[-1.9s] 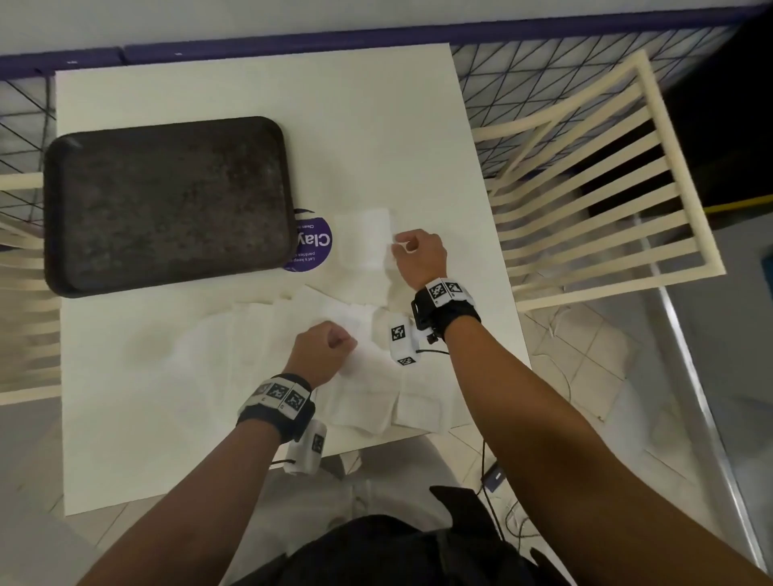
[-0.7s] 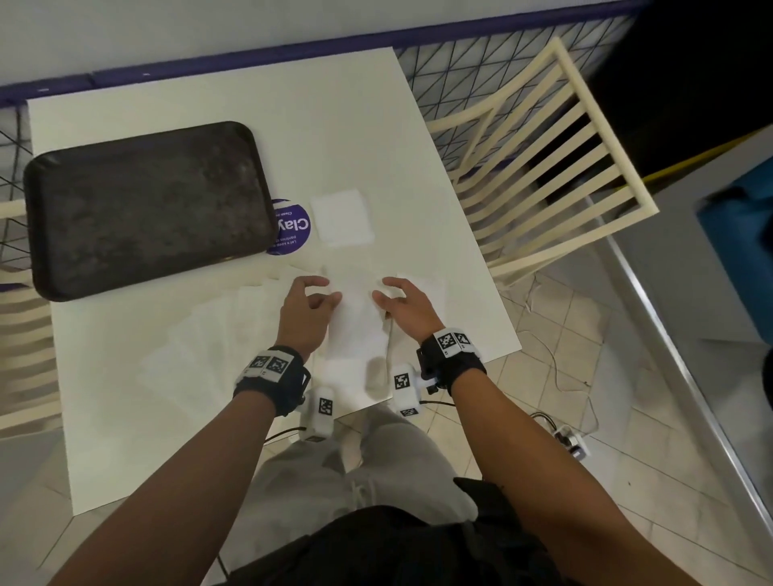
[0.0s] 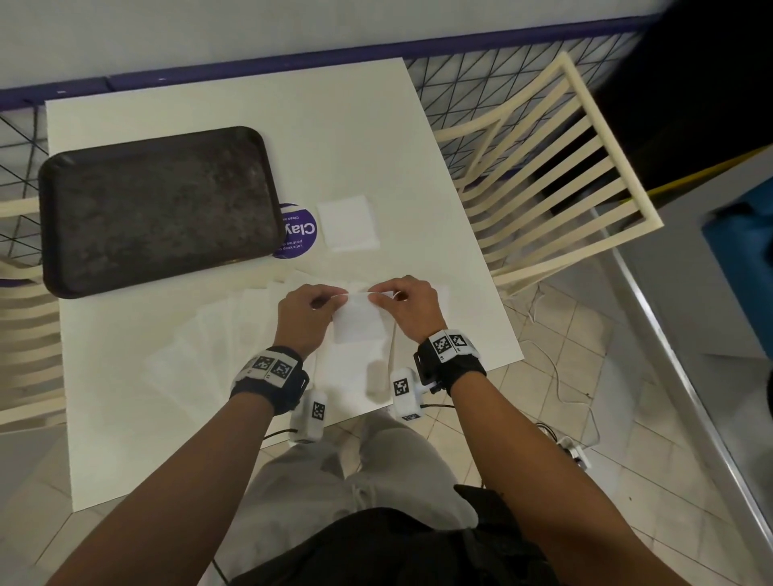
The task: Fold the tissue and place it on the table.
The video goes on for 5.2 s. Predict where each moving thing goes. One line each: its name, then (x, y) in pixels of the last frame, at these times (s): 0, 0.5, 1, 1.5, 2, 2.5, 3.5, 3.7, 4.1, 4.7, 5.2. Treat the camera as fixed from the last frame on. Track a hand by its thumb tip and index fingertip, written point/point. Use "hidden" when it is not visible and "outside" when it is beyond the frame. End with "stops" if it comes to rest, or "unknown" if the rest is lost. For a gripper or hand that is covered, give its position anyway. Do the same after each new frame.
white paper tissue: (359, 317) (349, 306) (348, 307) (351, 259) (345, 220) stops
white paper tissue: hidden hidden hidden (360, 340) (360, 340) (360, 340) (367, 341) (369, 337) (370, 320) (366, 317) (363, 308)
left hand: (342, 295)/(343, 295) (335, 288)/(339, 289) (319, 282)/(325, 283) (317, 279)/(319, 282) (331, 317)/(336, 317) (341, 320)/(338, 323) (342, 324)/(340, 324) (343, 321)/(340, 322) (345, 302)/(341, 291) (338, 297)/(339, 301) (333, 290)/(333, 289)
right hand: (370, 295)/(371, 291) (349, 286)/(352, 289) (366, 276)/(371, 275) (376, 256)/(376, 253) (367, 211)/(369, 208) (396, 257)/(383, 254) (396, 322)/(399, 323) (397, 316)/(402, 318) (393, 303)/(395, 301) (383, 296)/(391, 296) (379, 301)/(401, 281)

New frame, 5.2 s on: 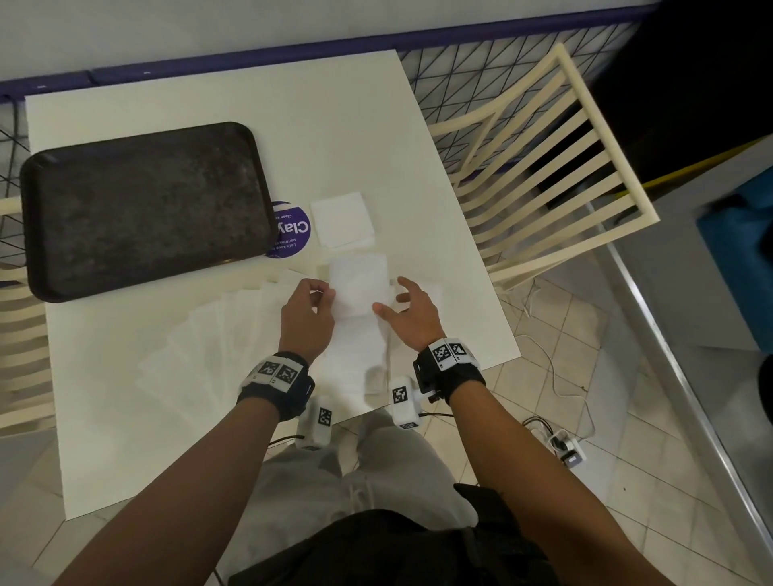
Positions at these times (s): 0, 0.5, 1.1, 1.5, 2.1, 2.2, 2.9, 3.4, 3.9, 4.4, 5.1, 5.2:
white paper tissue: (359, 308) (361, 316) (357, 313) (353, 307) (341, 306) (342, 306) (344, 216) stops
white paper tissue: hidden hidden hidden hidden hidden hidden (412, 331) (412, 331) (412, 331) (410, 334) (399, 308) (391, 306)
left hand: (328, 290)/(328, 290) (344, 300)/(322, 269) (331, 292)/(336, 290) (333, 288)/(338, 290) (306, 277)/(312, 276) (306, 277)/(313, 276) (319, 305)/(323, 308) (323, 314)/(330, 315) (358, 322)/(368, 314) (357, 331)/(364, 318) (370, 290)/(352, 278) (370, 286)/(352, 272)
right hand: (375, 302)/(397, 280) (380, 292)/(385, 294) (367, 292)/(366, 286) (343, 288)/(350, 290) (361, 277)/(364, 279) (352, 281)/(363, 294) (360, 204)/(365, 203) (366, 209)/(369, 199) (427, 305)/(441, 296) (430, 318)/(436, 318) (415, 289)/(421, 290) (409, 286)/(416, 285)

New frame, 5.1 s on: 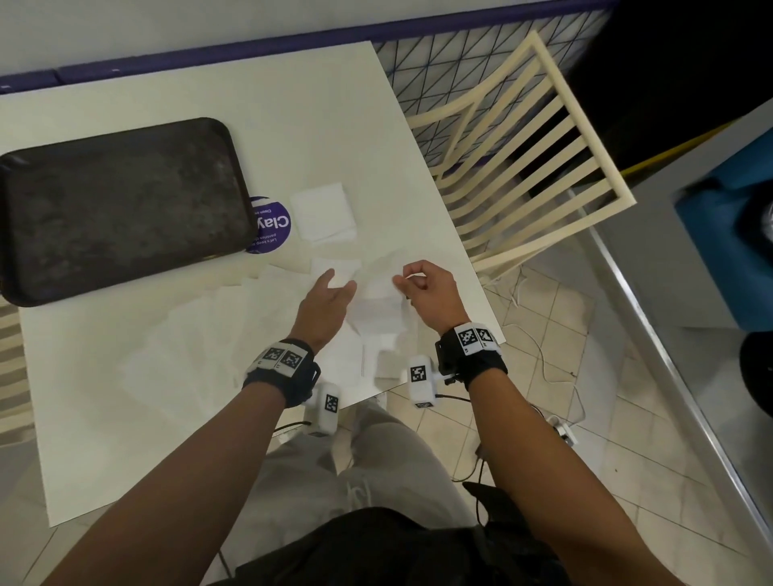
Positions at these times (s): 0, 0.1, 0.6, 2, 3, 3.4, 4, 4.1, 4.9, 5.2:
white paper tissue: (379, 296) (372, 295) (350, 300) (335, 301) (321, 209) stops
white paper tissue: hidden hidden hidden hidden (385, 320) (385, 320) (385, 320) (385, 321) (396, 285) (374, 285)
left hand: (351, 280)/(334, 270) (350, 276)/(333, 264) (338, 283)/(340, 276) (309, 270)/(313, 272) (305, 301)/(311, 301) (305, 298)/(312, 296) (347, 322)/(356, 310) (346, 327)/(354, 314) (343, 298)/(347, 289) (352, 276)/(341, 251)
right hand: (396, 277)/(402, 278) (390, 274)/(397, 274) (364, 286)/(366, 270) (359, 267)/(356, 267) (342, 202)/(343, 201) (357, 211)/(353, 211) (396, 311)/(424, 304) (393, 313)/(414, 311) (418, 279)/(423, 283) (395, 266)/(404, 266)

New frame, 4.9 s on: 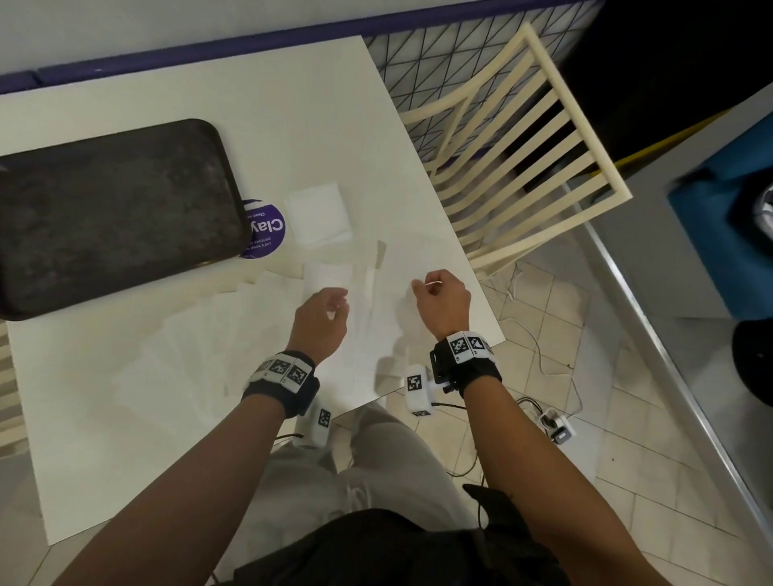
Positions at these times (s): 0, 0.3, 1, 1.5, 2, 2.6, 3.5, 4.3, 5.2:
white paper tissue: (396, 290) (375, 291) (349, 294) (345, 290) (344, 296) (332, 284) (314, 201) (316, 207) (316, 207)
white paper tissue: hidden hidden hidden hidden hidden hidden (381, 318) (381, 318) (376, 291)
left hand: (342, 302)/(345, 293) (351, 280)/(338, 255) (336, 279)/(338, 274) (341, 276)/(341, 276) (324, 270)/(326, 273) (308, 258)/(313, 260) (306, 305)/(311, 306) (326, 312)/(335, 303) (355, 281)/(346, 259)
right hand: (417, 281)/(423, 285) (394, 269)/(403, 269) (368, 280)/(368, 272) (343, 276)/(347, 271) (371, 267)/(368, 267) (365, 283)/(367, 281) (339, 200)/(340, 193) (398, 300)/(420, 298) (396, 267)/(405, 274)

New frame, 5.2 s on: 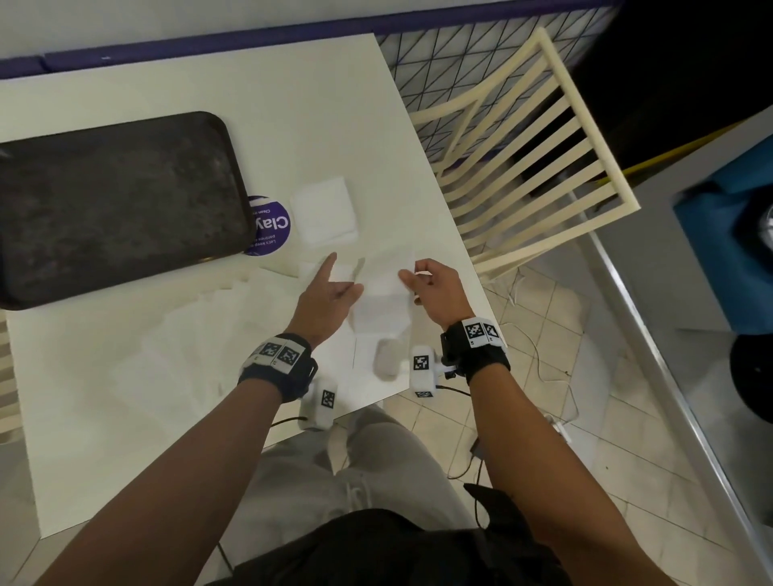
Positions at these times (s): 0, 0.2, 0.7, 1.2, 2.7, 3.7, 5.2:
white paper tissue: (380, 294) (378, 285) (353, 290) (345, 288) (337, 232) (324, 208) (324, 208)
white paper tissue: hidden hidden hidden hidden hidden (377, 321) (374, 294)
left hand: (359, 283)/(351, 261) (359, 286)/(354, 255) (339, 281)/(338, 270) (331, 273)/(335, 273) (303, 279)/(307, 284) (308, 299)/(317, 298) (345, 296)/(347, 300)
right hand: (401, 271)/(410, 278) (394, 262)/(403, 259) (366, 280)/(365, 270) (345, 279)/(349, 268) (361, 230)/(366, 228) (389, 243)/(378, 241) (398, 285)/(403, 280)

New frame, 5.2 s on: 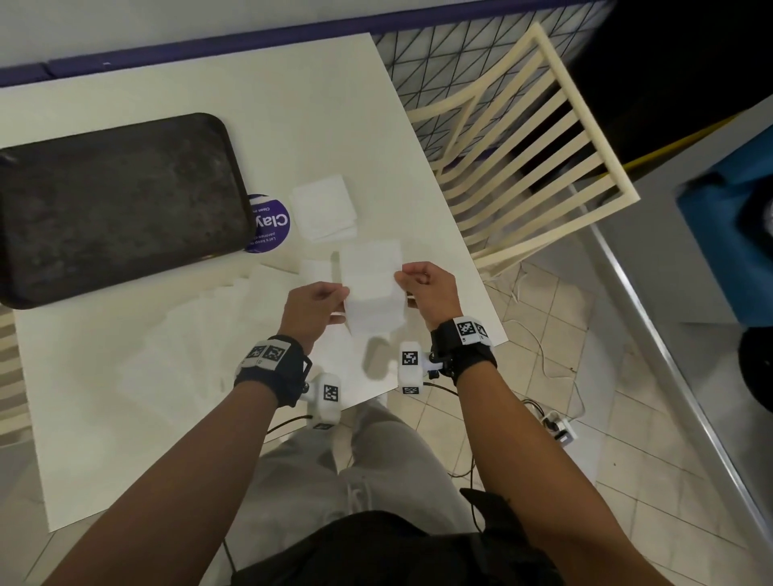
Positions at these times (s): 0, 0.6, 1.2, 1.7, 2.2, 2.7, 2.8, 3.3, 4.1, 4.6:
white paper tissue: (372, 288) (362, 289) (341, 293) (339, 303) (332, 301) (330, 299) (328, 295) (324, 235) (322, 207) (321, 204)
white paper tissue: (366, 295) (311, 309) hidden hidden hidden hidden hidden (329, 318) (329, 318) (324, 314)
left hand: (344, 291)/(346, 295) (298, 300)/(283, 299) (323, 287)/(323, 271) (322, 286)/(324, 282) (318, 284)/(323, 284) (300, 273)/(306, 277) (296, 269)/(302, 274) (285, 267)/(288, 266) (280, 278)/(286, 280) (292, 311)/(291, 326)
right hand: (396, 279)/(401, 274) (386, 271)/(389, 271) (352, 280)/(369, 243) (352, 285)/(353, 280) (331, 285)/(333, 285) (350, 266)/(352, 268) (343, 270)/(352, 269) (351, 236)/(355, 230) (345, 195)/(350, 192) (346, 292)/(351, 294)

